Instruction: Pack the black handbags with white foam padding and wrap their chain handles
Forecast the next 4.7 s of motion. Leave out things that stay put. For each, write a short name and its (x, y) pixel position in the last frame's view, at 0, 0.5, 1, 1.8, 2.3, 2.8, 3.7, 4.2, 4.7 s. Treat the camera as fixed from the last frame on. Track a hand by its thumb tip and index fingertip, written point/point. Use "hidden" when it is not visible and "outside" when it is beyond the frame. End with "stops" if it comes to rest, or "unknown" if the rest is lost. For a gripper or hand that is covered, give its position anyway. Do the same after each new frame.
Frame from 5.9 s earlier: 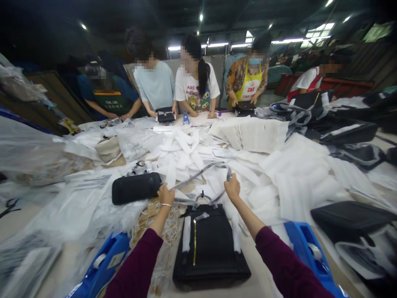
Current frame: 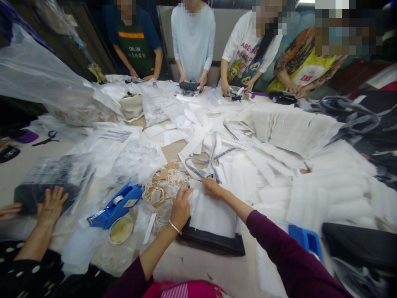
black handbag with chain handles: (210, 225) (210, 225) (210, 225) (206, 208) (203, 198) (222, 220) outside (210, 290) (220, 260)
white foam sheet: (212, 211) (212, 209) (208, 207) (210, 197) (212, 195) (211, 199) stops
white foam strip: hidden (239, 213) (247, 224) hidden hidden hidden (243, 245) (221, 255) (222, 262)
left hand: (188, 201)/(196, 191) (217, 208)/(224, 197) (223, 221)/(226, 205) (218, 209)/(220, 201) (213, 193)/(214, 190) (243, 157)/(241, 160) (233, 211)/(242, 226) (212, 211)/(212, 214) (218, 236)/(218, 237)
right hand: (206, 193)/(202, 187) (242, 197)/(245, 197) (245, 227)/(244, 218) unknown

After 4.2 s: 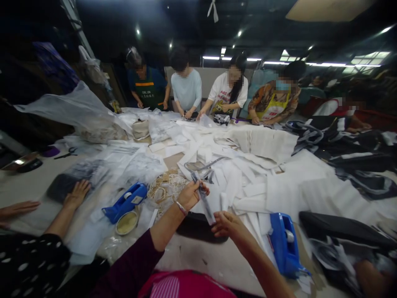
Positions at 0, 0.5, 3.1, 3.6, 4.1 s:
black handbag with chain handles: (200, 222) (207, 213) hidden (174, 210) (196, 209)
white foam strip: (208, 209) (210, 219) hidden (187, 194) (204, 218)
left hand: (201, 181)/(201, 182) (205, 194)/(205, 197) unknown
right hand: (220, 213)/(215, 218) (211, 229)/(217, 238) unknown

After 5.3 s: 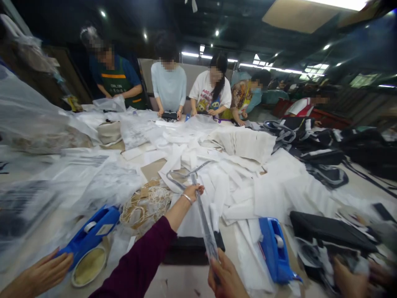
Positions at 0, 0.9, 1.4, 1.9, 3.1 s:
black handbag with chain handles: (195, 232) (201, 244) (196, 250) (179, 266) (187, 234)
white foam strip: (209, 236) (219, 231) (201, 217) (190, 221) (182, 218)
right hand: (211, 253)/(207, 258) (210, 221)/(205, 226) (219, 233)/(215, 234) unknown

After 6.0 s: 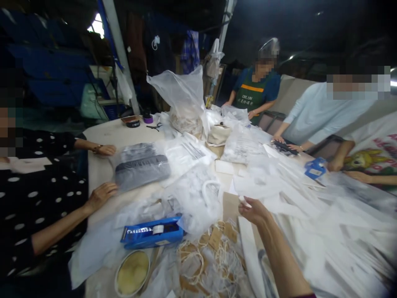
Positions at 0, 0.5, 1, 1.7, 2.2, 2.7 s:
left hand: (115, 192)/(114, 188) (168, 261)/(181, 257) unknown
right hand: (242, 199)/(241, 201) (203, 201)/(200, 194) unknown

